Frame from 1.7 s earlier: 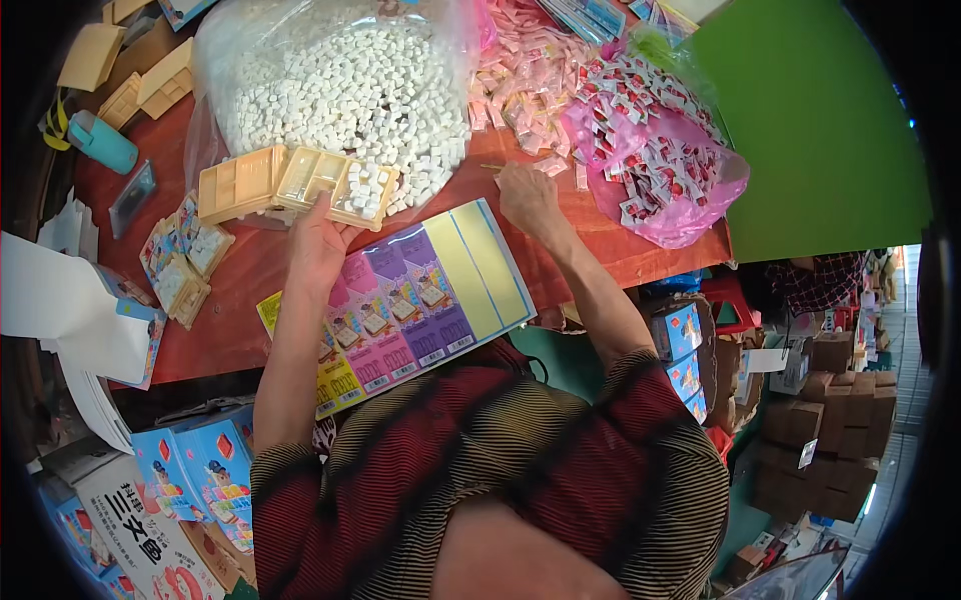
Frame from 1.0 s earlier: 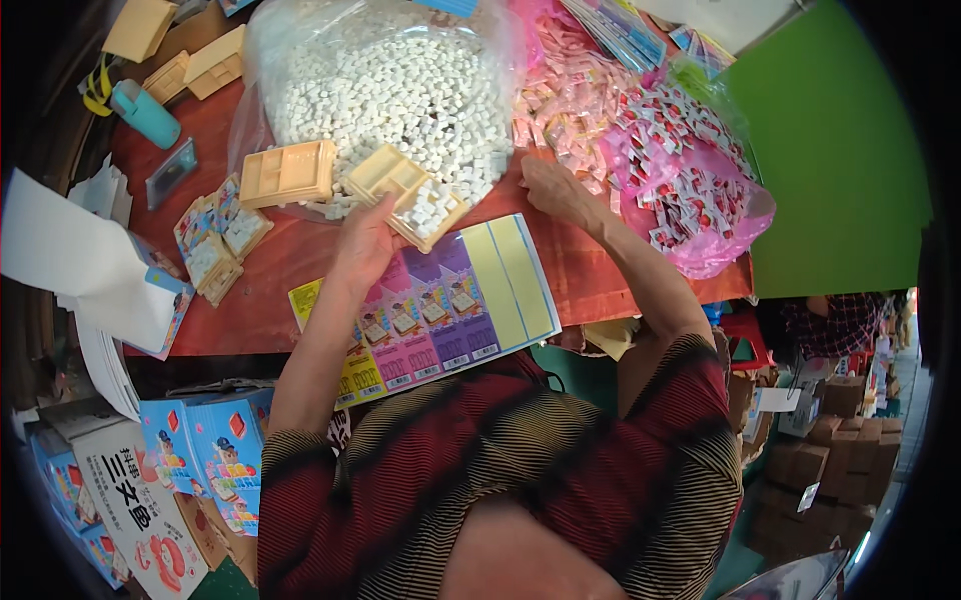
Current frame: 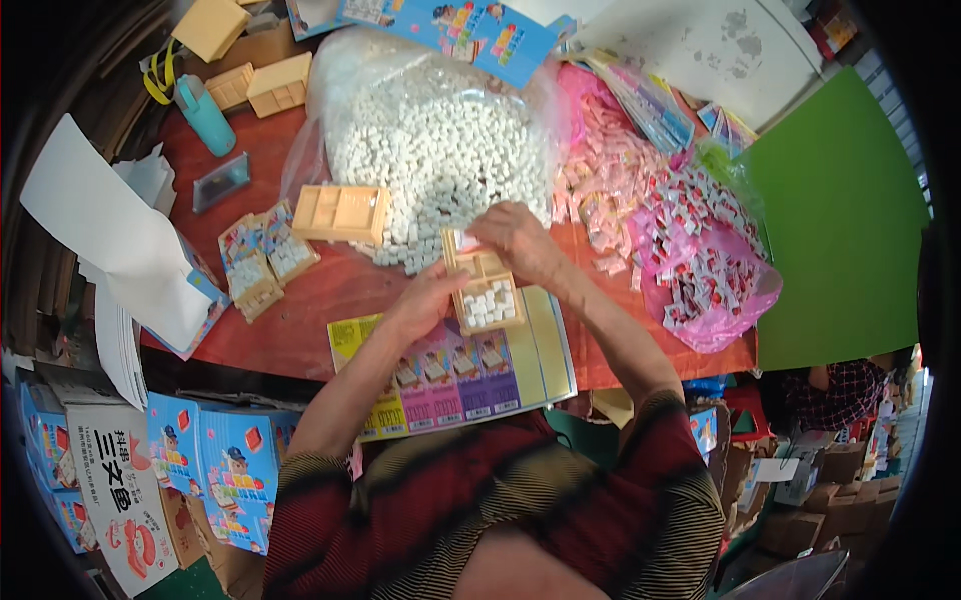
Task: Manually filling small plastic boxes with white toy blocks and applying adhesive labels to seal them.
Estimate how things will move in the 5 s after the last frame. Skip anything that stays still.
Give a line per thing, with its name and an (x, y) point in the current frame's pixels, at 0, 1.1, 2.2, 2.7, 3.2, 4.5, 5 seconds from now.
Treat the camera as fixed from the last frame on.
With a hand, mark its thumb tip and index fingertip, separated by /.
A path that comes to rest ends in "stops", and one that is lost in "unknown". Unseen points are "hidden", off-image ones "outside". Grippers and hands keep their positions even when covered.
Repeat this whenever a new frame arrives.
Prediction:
beige compartment box with white blocks: (482, 279) (452, 252) (459, 284) (439, 327) (435, 330) (434, 330) (421, 299)
red and white sachet: (468, 240) (435, 219) (450, 243) (426, 292) (420, 294) (416, 296) (399, 267)
left hand: (472, 273)/(481, 259) (439, 243)/(450, 233) (458, 282)/(459, 261) (441, 332)/(441, 308) (434, 334)/(431, 310) (433, 331)/(431, 308) (417, 301)/(413, 279)
right hand: (486, 253)/(479, 238) (522, 188)/(515, 197) (488, 283)/(477, 283) (514, 309)/(515, 286) (501, 323)/(501, 304) (501, 317)/(498, 300) (511, 348)/(509, 339)

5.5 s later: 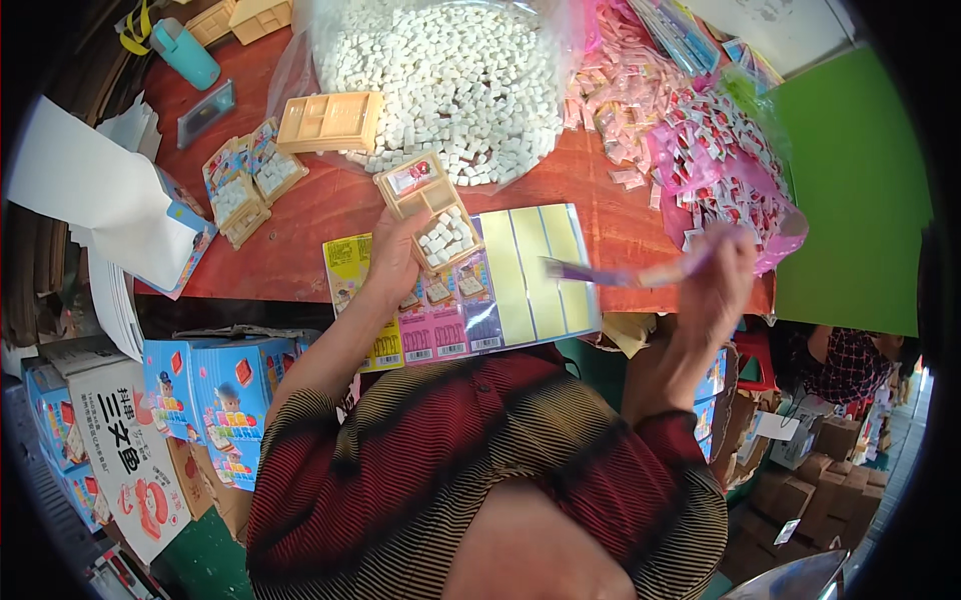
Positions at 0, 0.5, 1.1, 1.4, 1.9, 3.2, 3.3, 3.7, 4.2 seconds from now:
beige compartment box with white blocks: (429, 213) (465, 205) (468, 191) (463, 196) (477, 216) (493, 254) (495, 261) (475, 227) (320, 217)
red and white sachet: (411, 177) (443, 164) (451, 150) (456, 155) (486, 174) hidden hidden hidden (313, 190)
purple adhesive label: (631, 276) (471, 191) (458, 205) (462, 213) (462, 222) (489, 238) (488, 243) (394, 232) (306, 225)
left hand: (431, 213)/(427, 188) (449, 196)/(459, 184) (449, 208)/(458, 193) (464, 203)/(465, 182) (474, 213)/(485, 188) (442, 252)/(467, 235) (446, 263)/(467, 244) (446, 259)/(437, 238) (324, 240)/(326, 220)
right hand: (717, 242)/(721, 242) (538, 159)/(545, 158) (521, 175)/(549, 153) (498, 208)/(504, 187) (505, 223)/(484, 204) (509, 253)/(503, 222) (501, 266)/(492, 230) (470, 259)/(459, 227) (340, 230)/(320, 200)

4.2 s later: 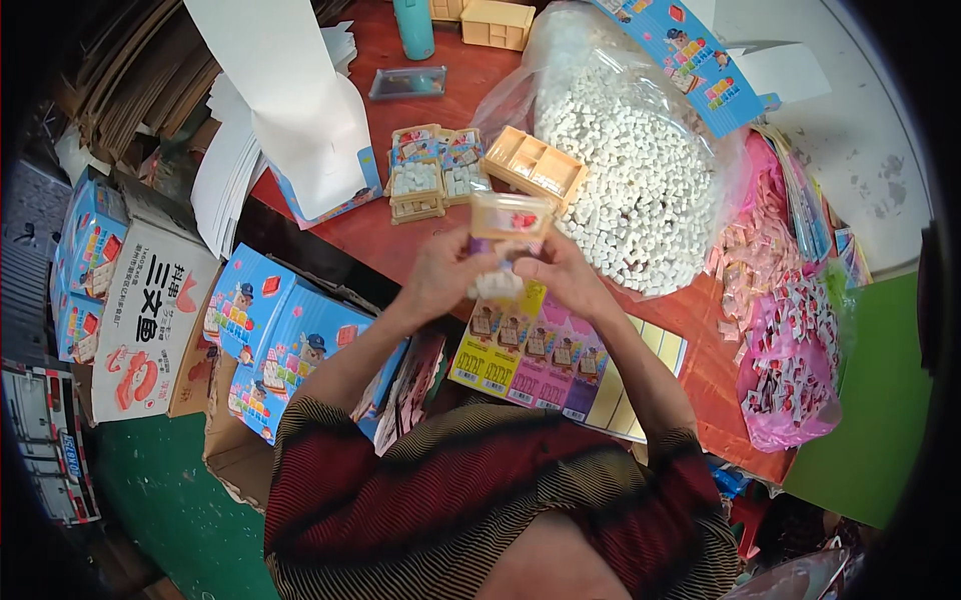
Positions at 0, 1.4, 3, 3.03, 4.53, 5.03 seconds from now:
beige compartment box with white blocks: (506, 244) (434, 178) (435, 209) (436, 209) (450, 200) (460, 225)
red and white sachet: (512, 219) (420, 146) hidden hidden hidden hidden
purple adhesive label: (503, 247) (432, 169) hidden hidden hidden hidden
stack of labeled beige boxes: (416, 172) (416, 172) (430, 197) (431, 197) (438, 189) (456, 212)
labeled beige boxes with white blocks: (463, 165) (468, 151) (431, 191) (432, 191) (467, 217) (461, 237)
left hand: (500, 266)/(505, 249) (430, 169)/(425, 165) (417, 169)/(430, 171) (420, 171)/(432, 174) (464, 239)/(430, 174) (480, 264)/(426, 176)
right hand: (521, 266)/(512, 230) (463, 168)/(474, 157) (442, 189)/(464, 168) (443, 191)/(465, 169) (463, 255)/(487, 163) (465, 259)/(488, 176)

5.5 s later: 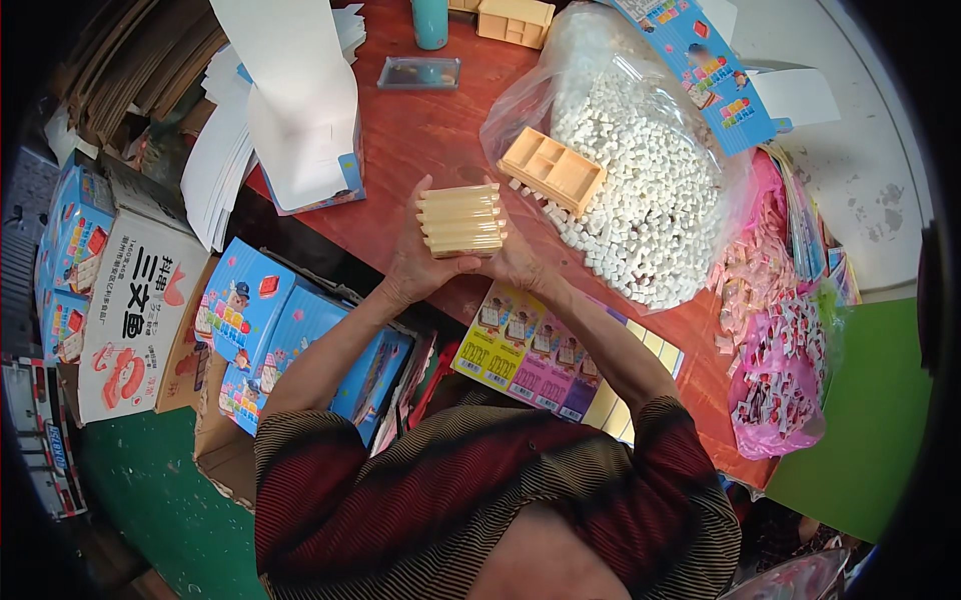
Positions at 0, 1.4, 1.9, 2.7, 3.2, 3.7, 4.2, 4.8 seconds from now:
stack of labeled beige boxes: (461, 219) (453, 167) (368, 76) (410, 90) (434, 124) (445, 136) (443, 142) (434, 132)
blue display carton with white lid: (311, 154) (311, 154) (329, 148) (425, 168) (440, 171) (446, 173) (436, 175) (438, 160)
left hand: (484, 269)/(435, 182) (433, 192)/(420, 164) (310, 172)/(270, 156) (384, 203)/(339, 166) (390, 206)/(372, 159) (395, 211)/(385, 165) (472, 227)/(476, 189) (451, 166)/(441, 130)
right hand: (498, 205)/(464, 185) (497, 187)/(517, 144) (413, 66)/(407, 59) (424, 88)/(452, 68) (439, 121)/(469, 91) (448, 125)/(465, 116) (441, 137)/(453, 132) (436, 118)/(451, 113)

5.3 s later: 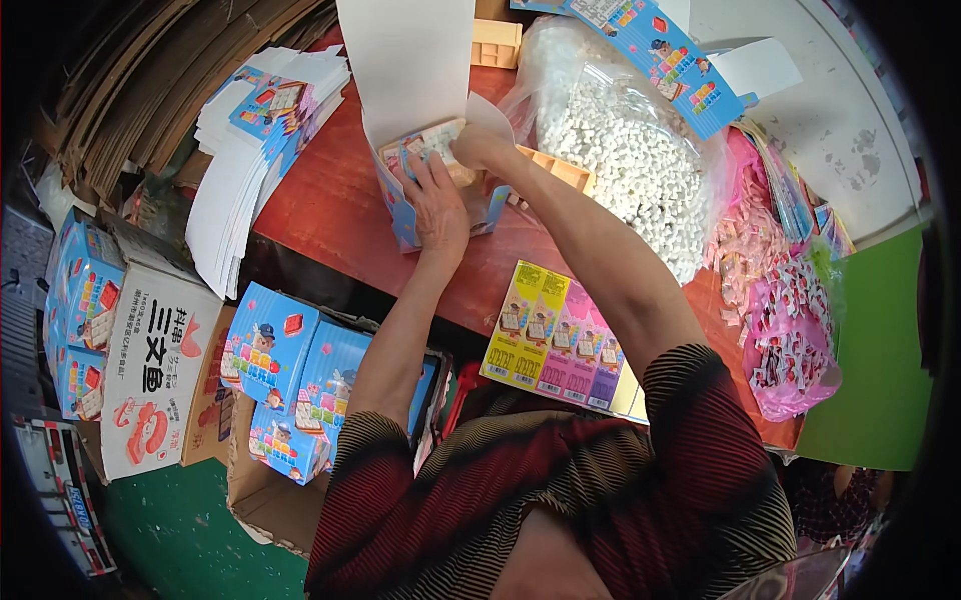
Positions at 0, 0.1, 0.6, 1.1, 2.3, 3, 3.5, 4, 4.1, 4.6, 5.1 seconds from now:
stack of labeled beige boxes: (426, 156) (429, 155) (423, 162) (407, 174) (390, 190) (402, 192) (406, 190) (404, 192) (405, 190) (388, 192) (384, 183)
blue display carton with white lid: (438, 187) (438, 187) (435, 189) (418, 199) (408, 216) (419, 214) (420, 214) (415, 216) (416, 216) (393, 214) (388, 196)
left hand: (449, 189)/(433, 159) (469, 195)/(445, 165) (484, 233)/(477, 227) (479, 236)/(473, 209) (485, 246)/(478, 243) (484, 256)/(482, 253) (490, 257)/(482, 243) (481, 263)/(471, 242) (479, 259)/(469, 244) (440, 244)/(427, 237) (441, 238)/(430, 221)
right hand: (453, 160)/(459, 158) (471, 158)/(471, 158) (460, 164)/(462, 166) (424, 171)/(439, 177) (397, 165)/(422, 172) (432, 189)/(412, 165) (408, 204)/(396, 172) (385, 220)/(372, 186) (389, 221)/(383, 183) (434, 247)/(414, 221) (555, 205)/(557, 201)

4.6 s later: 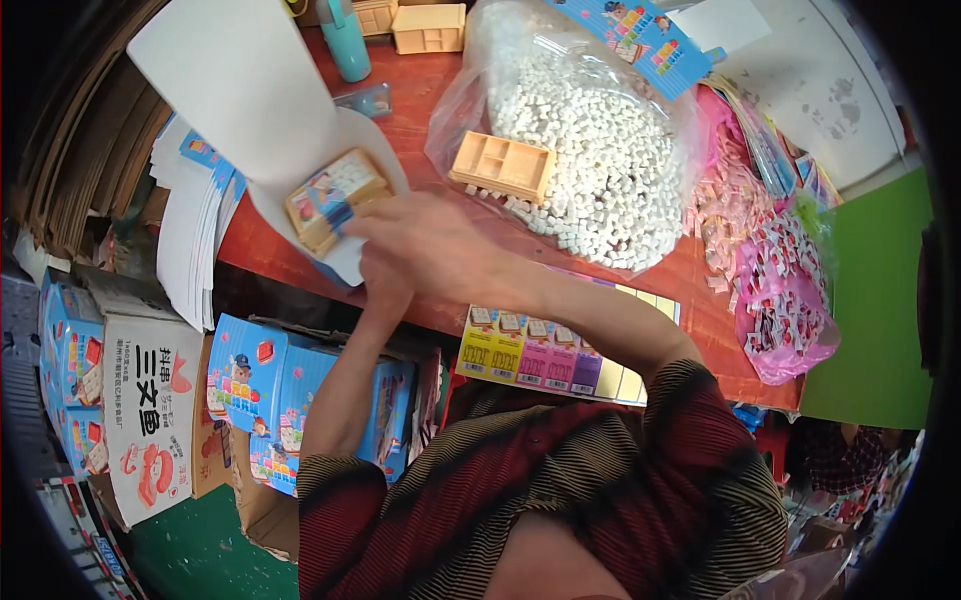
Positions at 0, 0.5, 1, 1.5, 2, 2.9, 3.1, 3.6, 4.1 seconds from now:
beige compartment box with clear lid: (503, 162) (500, 159) (498, 161) (516, 143) (554, 191) (550, 162) (551, 160) (571, 167) (567, 172)
left hand: (401, 243)/(386, 238) (396, 240)/(381, 225) (541, 247)/(537, 236) (519, 191)/(520, 189) (550, 185)/(535, 173) (546, 160)/(537, 156) (549, 158)/(548, 153) (563, 162)/(571, 156) (560, 165)/(572, 160)
right hand: (384, 255)/(358, 232) (514, 186)/(516, 182) (509, 182)/(507, 176) (540, 182)/(545, 177) (588, 141)/(598, 124) (584, 156)/(584, 149) (566, 163)/(573, 143) (585, 161)/(590, 159) (592, 169)/(595, 172)

